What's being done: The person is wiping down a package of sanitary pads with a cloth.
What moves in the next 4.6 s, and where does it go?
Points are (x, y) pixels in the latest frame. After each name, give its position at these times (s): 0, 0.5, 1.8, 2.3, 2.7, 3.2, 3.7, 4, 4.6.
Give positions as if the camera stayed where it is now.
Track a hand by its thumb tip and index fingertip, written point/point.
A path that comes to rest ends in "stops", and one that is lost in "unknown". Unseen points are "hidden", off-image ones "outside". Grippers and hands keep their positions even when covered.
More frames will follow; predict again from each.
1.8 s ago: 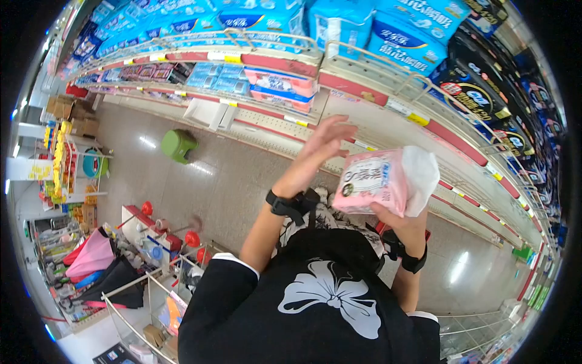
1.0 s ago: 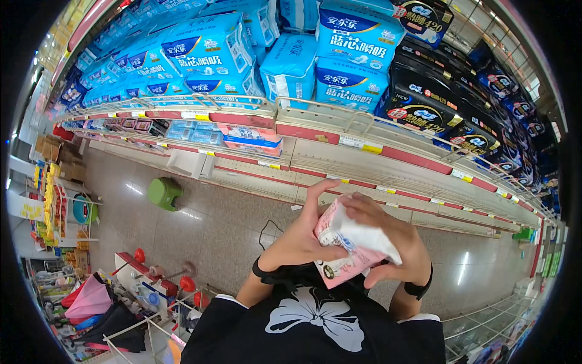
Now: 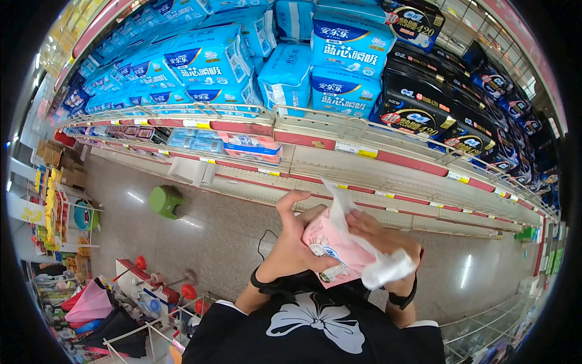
pink sanitary pad package: (335, 248) (335, 221) (323, 237) (308, 228) (308, 234) (312, 233) (300, 231) (314, 228) (329, 234)
white wiping cloth: (371, 248) (362, 247) (393, 222) (352, 258) (337, 221) (407, 206) (359, 255) (387, 214) (375, 212)
left hand: (342, 264)/(308, 193) (338, 230)/(313, 189) (269, 197)/(319, 191) (269, 192)/(318, 185) (271, 192)/(322, 186) (262, 196)/(302, 182) (258, 202)/(299, 186) (277, 193)/(300, 179) (301, 209)/(303, 185)
right hand: (358, 256)/(356, 230) (368, 243)/(372, 220) (387, 236)/(400, 197) (375, 272)/(340, 261) (339, 243)/(330, 216) (431, 234)/(413, 209) (382, 260)/(346, 238) (393, 231)/(391, 211) (351, 259)/(354, 235)

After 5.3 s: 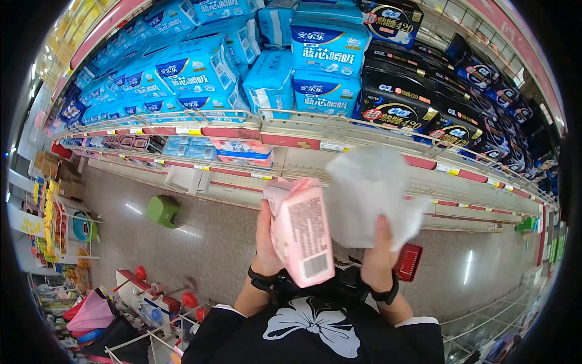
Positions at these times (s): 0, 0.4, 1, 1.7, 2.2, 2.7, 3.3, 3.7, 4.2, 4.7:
pink sanitary pad package: (302, 231) (302, 218) (336, 204) (321, 236) (329, 216) (331, 228) (315, 224) (316, 232) (312, 220) (317, 222)
white wiping cloth: (373, 197) (356, 226) (390, 181) (357, 207) (371, 213) (367, 211) (370, 248) (335, 218) (404, 230) (370, 205)
left hand: (260, 199)/(297, 186) (254, 206)/(251, 184) (310, 223)/(254, 171) (309, 253)/(301, 211) (324, 243)/(310, 196) (336, 242)/(321, 207) (332, 250)/(299, 193) (336, 254)/(303, 189) (333, 243)/(309, 189) (322, 243)/(311, 196)
right hand: (375, 221)/(383, 193) (355, 239)/(345, 215) (357, 215)/(370, 186) (337, 273)/(334, 214) (331, 234)/(357, 202) (342, 232)/(354, 206) (380, 250)/(365, 224) (337, 234)/(326, 216) (415, 229)/(407, 210) (352, 224)/(350, 206)

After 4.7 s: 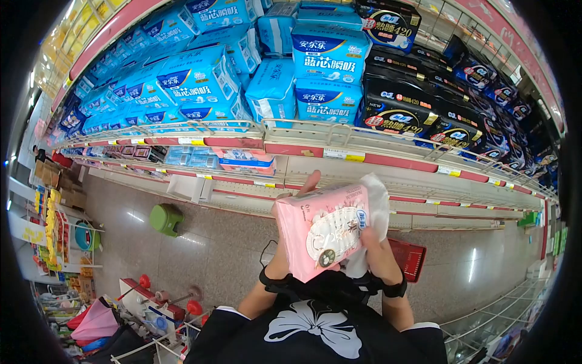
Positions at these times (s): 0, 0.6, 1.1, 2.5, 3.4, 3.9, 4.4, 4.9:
pink sanitary pad package: (323, 229) (341, 237) (332, 238) (323, 216) hidden hidden hidden hidden
white wiping cloth: (375, 211) (373, 198) (368, 237) (381, 214) hidden hidden hidden hidden
left hand: (329, 250)/(316, 203) (309, 222)/(328, 198) (302, 213)/(331, 191) (287, 199)/(308, 180) (333, 224)/(348, 199) (303, 216)/(315, 199) (306, 213)/(315, 198) (301, 211)/(310, 199)
right hand: (358, 231)/(354, 212) (359, 222)/(366, 198) (352, 231)/(355, 204) (385, 217)/(377, 209) unknown

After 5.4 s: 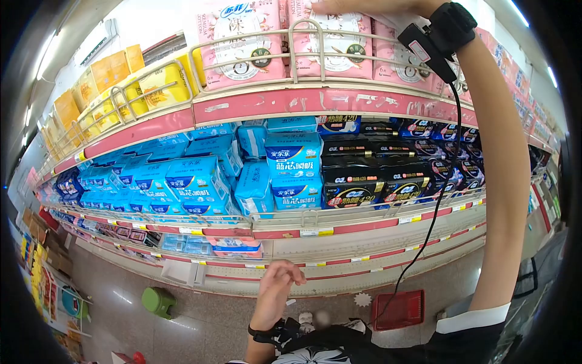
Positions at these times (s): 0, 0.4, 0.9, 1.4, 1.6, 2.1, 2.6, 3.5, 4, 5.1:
pink sanitary pad package: (400, 56) (400, 56) (400, 56) (400, 56) (400, 56) (408, 26) (379, 272) (295, 297) (289, 300) (256, 302)
white wiping cloth: (393, 20) (394, 26) (375, 15) (393, 23) (399, 14) (460, 17) (441, 250) (287, 269) (296, 286) (292, 282)
left hand: (287, 276)/(292, 267) (287, 275)/(292, 265) (285, 272)/(290, 262) (288, 268)/(292, 259) (287, 268)/(291, 258) (292, 273)/(297, 265) (290, 272)/(315, 257) (267, 280)/(291, 270) (266, 282)/(284, 266) (220, 296)/(237, 276)
right hand: (320, 10)/outside (327, 25)/outside (349, 31)/(382, 22) (340, 22)/(367, 7) (398, 31)/(398, 19) (424, 18)/outside (398, 265)/(399, 232) (305, 284)/(293, 270) (300, 297)/(290, 277) (301, 277)/(301, 274)

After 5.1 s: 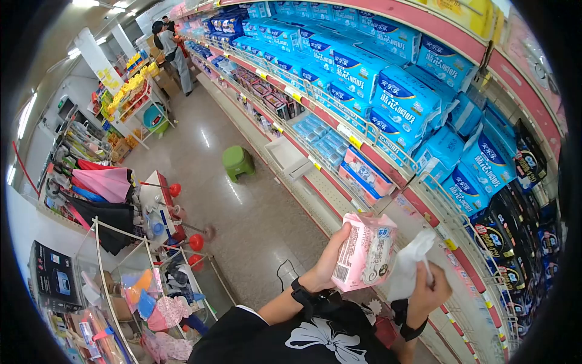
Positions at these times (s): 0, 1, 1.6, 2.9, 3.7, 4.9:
pink sanitary pad package: (366, 252) (403, 261) (401, 269) (403, 265) (406, 275) (402, 261)
white wiping cloth: (409, 264) (417, 278) (427, 265) (415, 292) (453, 286) (425, 269)
left hand: (347, 221)/(374, 215) (400, 228)/(415, 231) (400, 232)/(423, 238) (393, 258)/(410, 247) (404, 251)/(417, 252) (396, 240)/(404, 233)
right hand: (420, 267)/(422, 264) (404, 294)/(407, 278) (428, 285)/(440, 262) (400, 307)/(406, 296) (439, 289)/(453, 304) (427, 281)/(438, 266)

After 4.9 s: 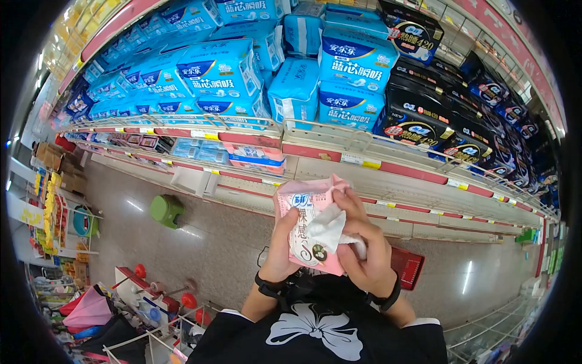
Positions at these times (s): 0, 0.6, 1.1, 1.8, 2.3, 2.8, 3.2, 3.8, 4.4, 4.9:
pink sanitary pad package: (313, 226) (316, 226) (305, 222) (323, 217) (345, 226) (335, 226) (327, 226) (315, 226) (347, 221) (337, 232)
white wiping cloth: (331, 230) (364, 204) (336, 223) (344, 234) (426, 208) (340, 222) (407, 216) (349, 218) (435, 223) (407, 225)
left hand: (291, 210)/(302, 193) (299, 212)/(298, 192) (284, 204)/(312, 192) (304, 207)/(309, 181) (323, 225)/(346, 212) (308, 221)/(339, 207) unknown
right hand: (345, 238)/(343, 220) (351, 218)/(370, 210) (353, 260)/(340, 244) (354, 270)/(342, 266) (448, 228)/(436, 213) (347, 282)/(341, 259) (432, 226)/(416, 200) (349, 259)/(337, 236) (461, 217)/(458, 199) (418, 244)/(409, 202)

